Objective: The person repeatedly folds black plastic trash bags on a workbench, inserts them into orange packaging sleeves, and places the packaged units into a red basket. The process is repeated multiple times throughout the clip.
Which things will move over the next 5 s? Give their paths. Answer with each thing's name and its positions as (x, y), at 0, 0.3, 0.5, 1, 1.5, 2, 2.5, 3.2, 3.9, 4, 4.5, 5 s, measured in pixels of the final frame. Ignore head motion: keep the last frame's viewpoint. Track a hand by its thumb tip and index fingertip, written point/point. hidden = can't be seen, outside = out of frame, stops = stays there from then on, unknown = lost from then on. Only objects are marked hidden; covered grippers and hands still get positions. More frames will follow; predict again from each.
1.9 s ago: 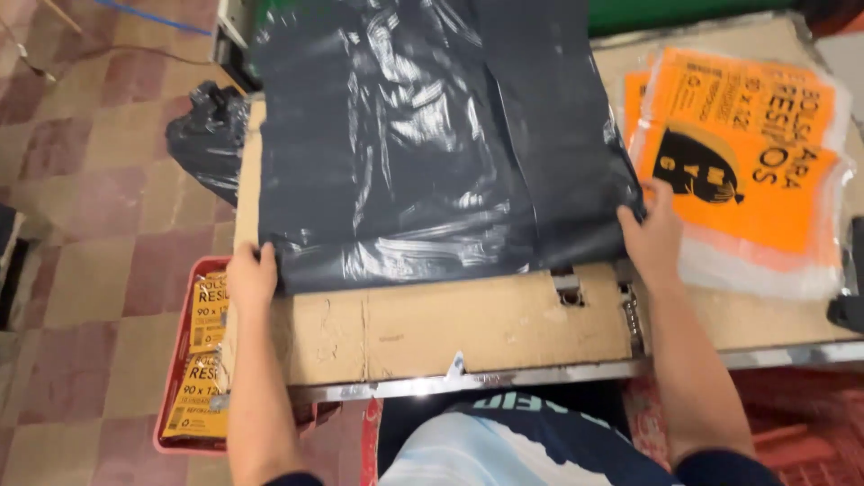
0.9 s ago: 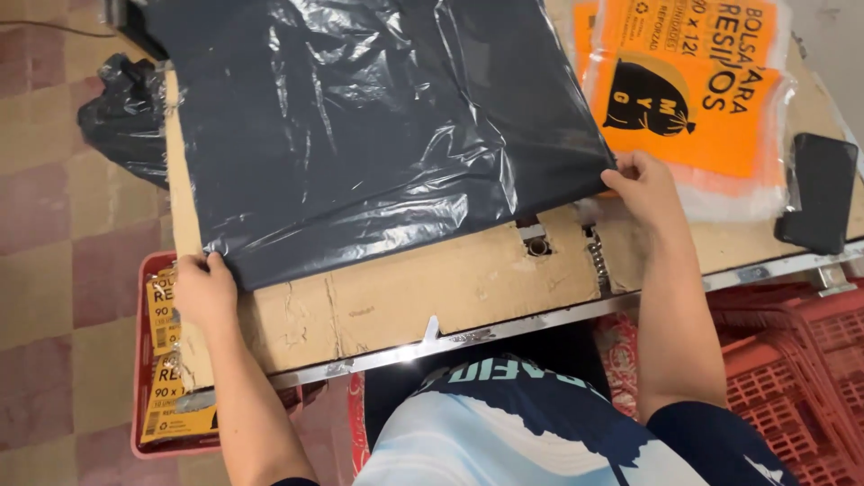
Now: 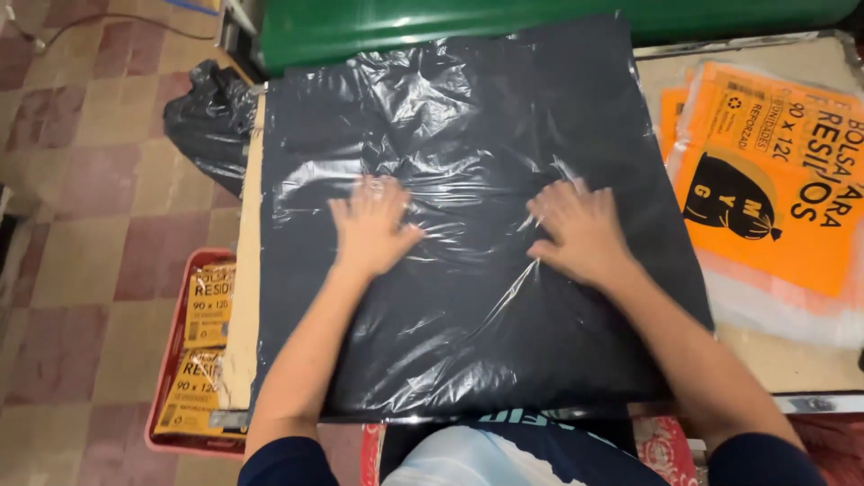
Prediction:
stack of black trash bags: (466, 223) (467, 214) (458, 213) (455, 210) (452, 215) (482, 256) (472, 258) (474, 217) (460, 248) (458, 250) (457, 243) (465, 263)
left hand: (418, 230)/(406, 190) (449, 177)/(432, 145) (448, 177)/(431, 142) (447, 170)/(430, 135) (437, 170)/(420, 132) (315, 199)/(299, 207) (381, 161)/(361, 126) (292, 122)/(282, 112) (401, 283)/(380, 249) (467, 238)/(459, 208) (339, 254)/(309, 220) (350, 376)/(344, 386)
right hand: (525, 241)/(532, 196) (498, 168)/(505, 132) (574, 70)/(621, 48) (577, 47)/(636, 48) (596, 42)/(614, 33) (637, 174)/(638, 172) (538, 169)/(532, 140) (623, 84)/(626, 76) (517, 282)/(524, 228) (464, 227)/(465, 190) (575, 207)/(612, 172) (420, 364)/(397, 314)

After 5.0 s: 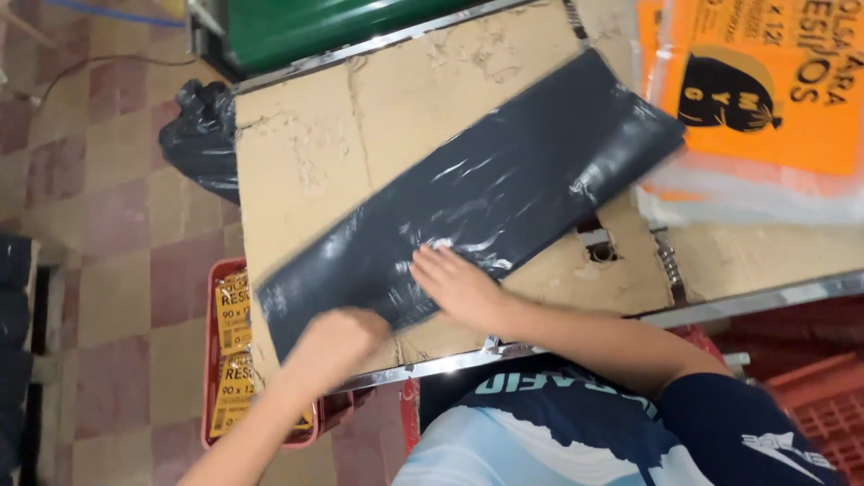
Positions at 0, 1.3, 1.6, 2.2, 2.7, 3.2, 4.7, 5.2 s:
stack of black trash bags: (466, 209) (534, 178) (534, 195) (624, 211) (605, 252) (648, 163) (604, 228) (587, 241)
orange printed packaging sleeve: (763, 88) (763, 88) (763, 88) (763, 88) (752, 79) outside (357, 151) (362, 154)
left hand: (376, 336)/(371, 345) (500, 99)/(490, 102) (514, 105)/(485, 98) (777, 67)/(756, 104) (754, 120)/(746, 126) outside (411, 185)/(412, 175) (405, 199)/(417, 207)
right hand: (441, 317)/(409, 270) (579, 115)/(601, 83) (570, 114)/(594, 123) (677, 220)/(668, 207) (680, 281)/(669, 249) (720, 214)/(711, 207) (678, 259)/(680, 230) (665, 264)/(667, 248)

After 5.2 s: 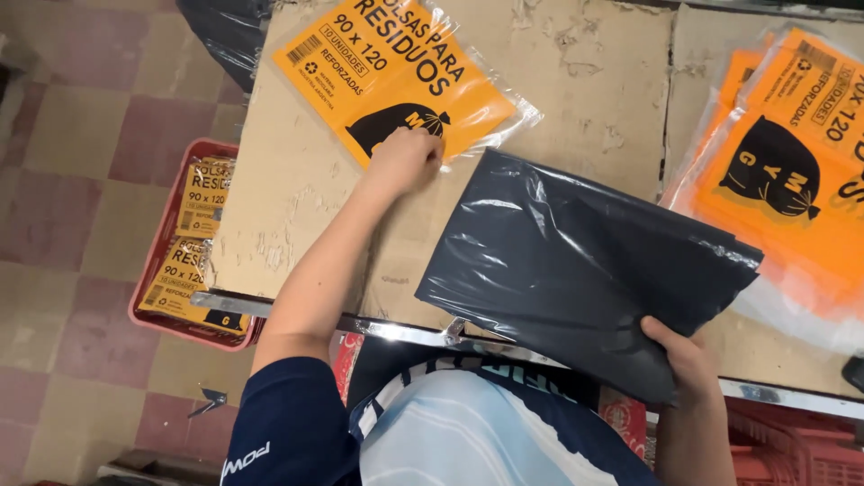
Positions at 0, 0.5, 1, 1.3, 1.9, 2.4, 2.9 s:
stack of black trash bags: (581, 267) (573, 261) (573, 260) (552, 272) (442, 247) (436, 249) (458, 287)
orange printed packaging sleeve: (394, 88) (391, 86) (396, 94) (392, 99) (363, 94) (367, 110) (438, 221)
left hand: (423, 155)/(432, 168) (446, 139)/(431, 140) (422, 172)/(425, 180) (435, 173)/(432, 173) (325, 196)/(326, 190) (331, 228)/(330, 222) (383, 351)/(374, 355)
right hand: (645, 318)/(651, 302) (635, 305)/(639, 292) (638, 310)/(641, 290) (623, 310)/(625, 296) (522, 351)/(502, 336) (482, 149)/(482, 156) (550, 314)/(549, 325)

